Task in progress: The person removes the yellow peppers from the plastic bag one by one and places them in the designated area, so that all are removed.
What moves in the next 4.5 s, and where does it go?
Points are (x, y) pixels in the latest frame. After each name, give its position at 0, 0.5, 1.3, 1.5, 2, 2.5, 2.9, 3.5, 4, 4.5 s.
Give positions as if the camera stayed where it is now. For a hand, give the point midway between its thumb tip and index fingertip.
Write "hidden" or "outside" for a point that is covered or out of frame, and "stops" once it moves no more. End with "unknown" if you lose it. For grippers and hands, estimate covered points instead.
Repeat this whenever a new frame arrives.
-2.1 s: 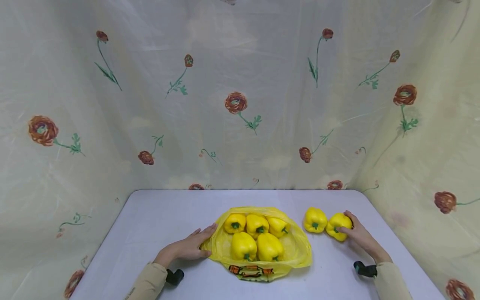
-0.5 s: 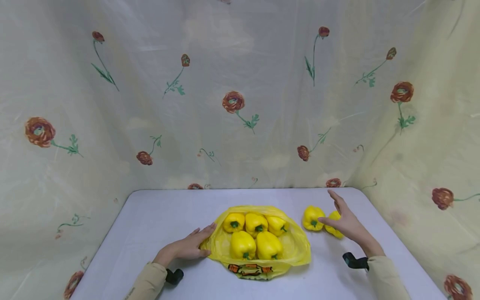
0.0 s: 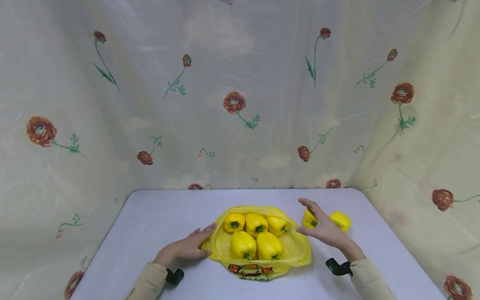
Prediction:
yellow bell pepper: (269, 247) (269, 247) (269, 247) (269, 247) (269, 247) (268, 247) (268, 247) (268, 247) (269, 244) (275, 239)
right hand: (299, 209) (280, 223) unknown

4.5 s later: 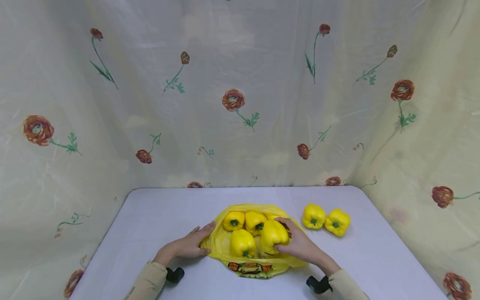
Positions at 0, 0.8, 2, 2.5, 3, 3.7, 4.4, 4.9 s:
yellow bell pepper: (275, 237) (293, 226) (350, 213) (361, 219) (365, 226) (361, 233) stops
right hand: (276, 226) (294, 218) (349, 206) (360, 211) (365, 217) (361, 223) stops

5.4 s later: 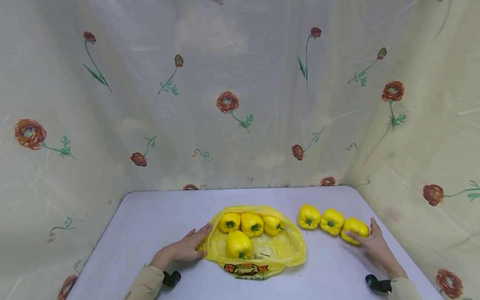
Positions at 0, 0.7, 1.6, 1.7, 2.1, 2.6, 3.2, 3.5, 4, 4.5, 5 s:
right hand: (358, 219) (357, 211) (321, 205) (316, 206) (297, 209) (268, 215) (248, 227) (244, 229) (243, 231) (241, 235) (240, 237)

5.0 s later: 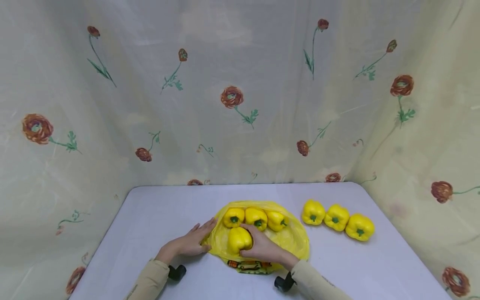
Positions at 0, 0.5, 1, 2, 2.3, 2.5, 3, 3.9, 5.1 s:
yellow bell pepper: (239, 240) (240, 240) (242, 237) (252, 232) (261, 227) (269, 226) (293, 223) (323, 226) (326, 233)
right hand: (244, 232) (244, 232) (245, 230) (255, 225) (264, 220) (271, 219) (294, 216) (324, 218) (326, 226)

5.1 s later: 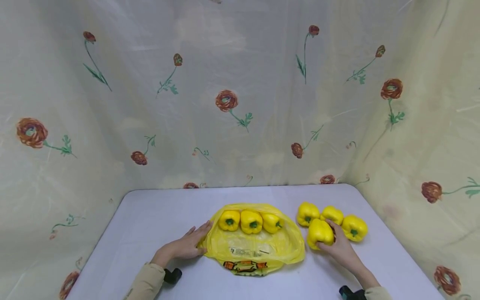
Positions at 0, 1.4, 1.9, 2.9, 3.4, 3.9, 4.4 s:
yellow bell pepper: (320, 234) (315, 239) (311, 239) stops
right hand: (320, 227) (318, 223) (312, 218) (293, 207) (283, 205) (274, 211) (273, 210)

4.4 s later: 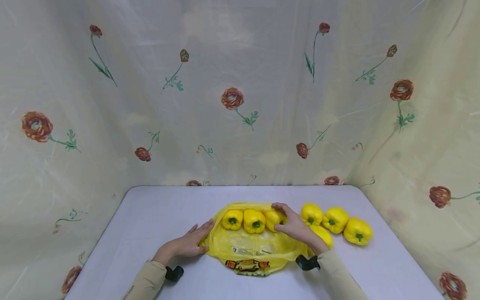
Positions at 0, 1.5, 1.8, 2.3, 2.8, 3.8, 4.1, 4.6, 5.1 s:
yellow bell pepper: (275, 221) (275, 222) (275, 220) (274, 214) (273, 222) (274, 227) (273, 228) stops
right hand: (276, 210) (279, 207) (280, 209) (279, 206) (278, 215) (279, 218) (277, 219) stops

